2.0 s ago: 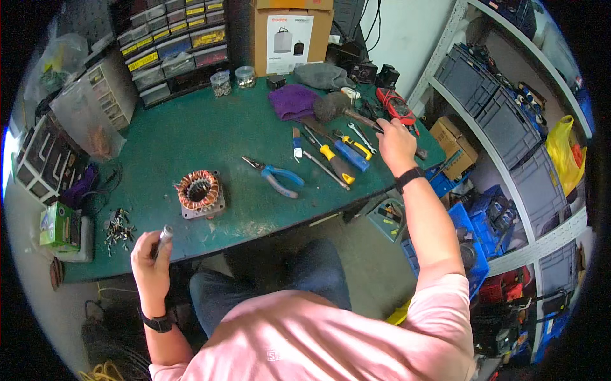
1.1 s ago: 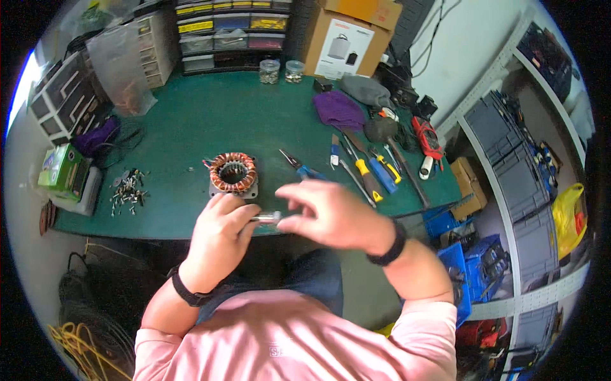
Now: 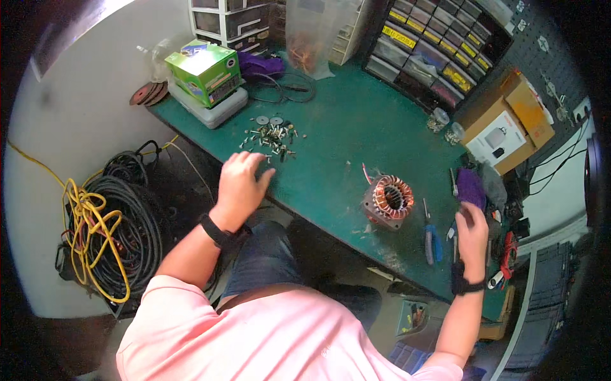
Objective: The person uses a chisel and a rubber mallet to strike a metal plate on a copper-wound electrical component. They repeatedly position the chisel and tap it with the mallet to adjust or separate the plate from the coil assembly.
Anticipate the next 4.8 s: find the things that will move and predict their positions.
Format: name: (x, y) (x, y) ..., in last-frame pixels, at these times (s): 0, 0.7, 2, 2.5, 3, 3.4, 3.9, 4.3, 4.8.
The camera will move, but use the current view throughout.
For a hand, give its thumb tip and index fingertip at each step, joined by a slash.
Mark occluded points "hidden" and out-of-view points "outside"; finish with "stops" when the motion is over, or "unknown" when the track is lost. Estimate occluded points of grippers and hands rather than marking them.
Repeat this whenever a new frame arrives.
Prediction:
small metal shaft with bearing: (453, 182) (453, 182) (420, 148) (452, 137) (450, 127) (445, 135) stops
left hand: (270, 174)/(263, 160) (268, 145)/(266, 142) (314, 186)/(314, 174) (311, 190)/(312, 176) (310, 194)/(312, 179) (315, 194)/(317, 178) (317, 187)/(320, 173) (315, 182)/(317, 172) (315, 181)/(317, 171)
right hand: (460, 216)/(463, 205) (435, 277)/(439, 264) (428, 151)/(426, 152) (453, 147)/(453, 150) (451, 135)/(452, 138) (450, 135)/(453, 136) (383, 208)/(400, 172) (382, 212)/(401, 178) (377, 212)/(400, 175)

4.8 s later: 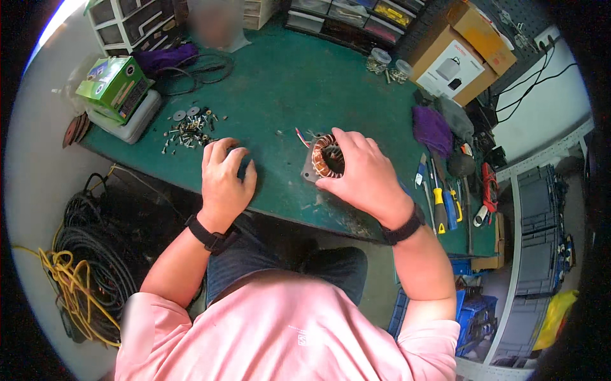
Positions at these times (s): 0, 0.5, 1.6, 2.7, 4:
left hand: (247, 164)/(245, 153) (247, 164)/(244, 152) (247, 163)/(243, 152) (244, 158)/(240, 148) (283, 186)/(266, 133)
right hand: (324, 180)/(339, 132) (337, 167)/(350, 131) (333, 135)/(327, 148) (359, 209)/(368, 204) (351, 217)/(357, 211)

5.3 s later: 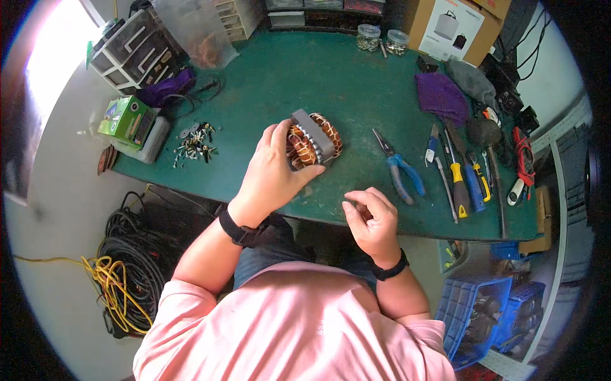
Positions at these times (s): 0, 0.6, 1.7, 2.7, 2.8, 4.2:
copper-wound motor stator: (313, 139) (328, 129) (316, 138) stops
left hand: (316, 168)/(289, 119) (334, 155)/(309, 107) (307, 158)/(295, 106) (302, 161)/(299, 105) stops

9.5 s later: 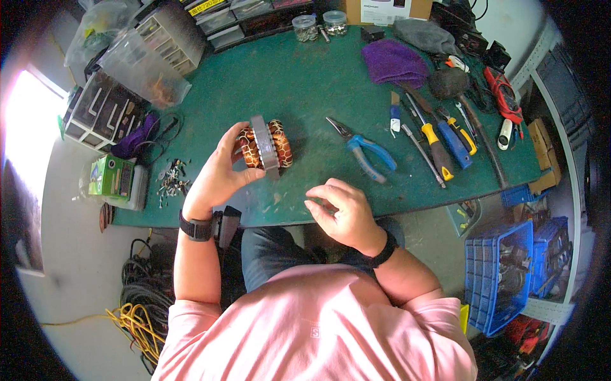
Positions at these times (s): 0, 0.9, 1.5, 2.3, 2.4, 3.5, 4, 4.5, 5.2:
copper-wound motor stator: (265, 147) (264, 147) (259, 152) (258, 163) (257, 163) (257, 166) (258, 162) (246, 178) (245, 174)
left hand: (264, 175)/(244, 124) (264, 177)/(239, 126) (265, 184)/(234, 140) (259, 190)/(234, 164) (259, 190)/(234, 164) (260, 199)/(236, 171) (272, 191)/(233, 156) (248, 202)/(238, 147) (241, 196)/(229, 151)
right hand: (308, 203)/(313, 197) (316, 199)/(318, 193) (318, 197)/(318, 192) (325, 211)/(324, 203) (325, 211)/(324, 202) (293, 178)/(292, 139) (276, 175)/(282, 141) (264, 229)/(260, 190) (262, 175)/(249, 135)

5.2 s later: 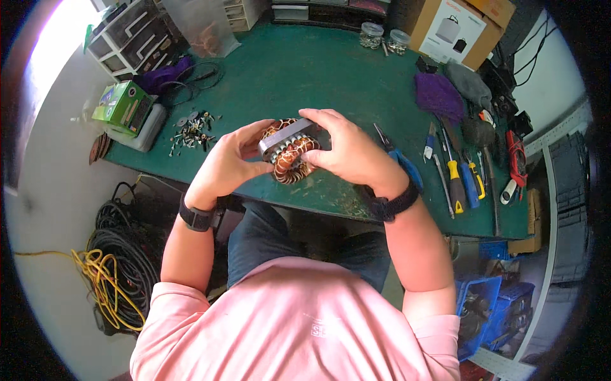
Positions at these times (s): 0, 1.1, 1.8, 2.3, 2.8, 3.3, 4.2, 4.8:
blue-handled chisel: (462, 162) (462, 162) (462, 162) (462, 162) (464, 162) (495, 97) (282, 76) (283, 69)
left hand: (275, 170)/(275, 121) (261, 145)/(263, 126) (248, 149)/(252, 128) (228, 152)/(226, 130) (221, 166)/(218, 143) (300, 131)/(308, 82) (277, 97)/(275, 71) (266, 158)/(268, 129)
right hand: (306, 156)/(305, 113) (299, 151)/(312, 118) (290, 174)/(306, 134) (470, 190)/(477, 182) (473, 192)/(481, 191) (547, 131)/(546, 94) outside outside

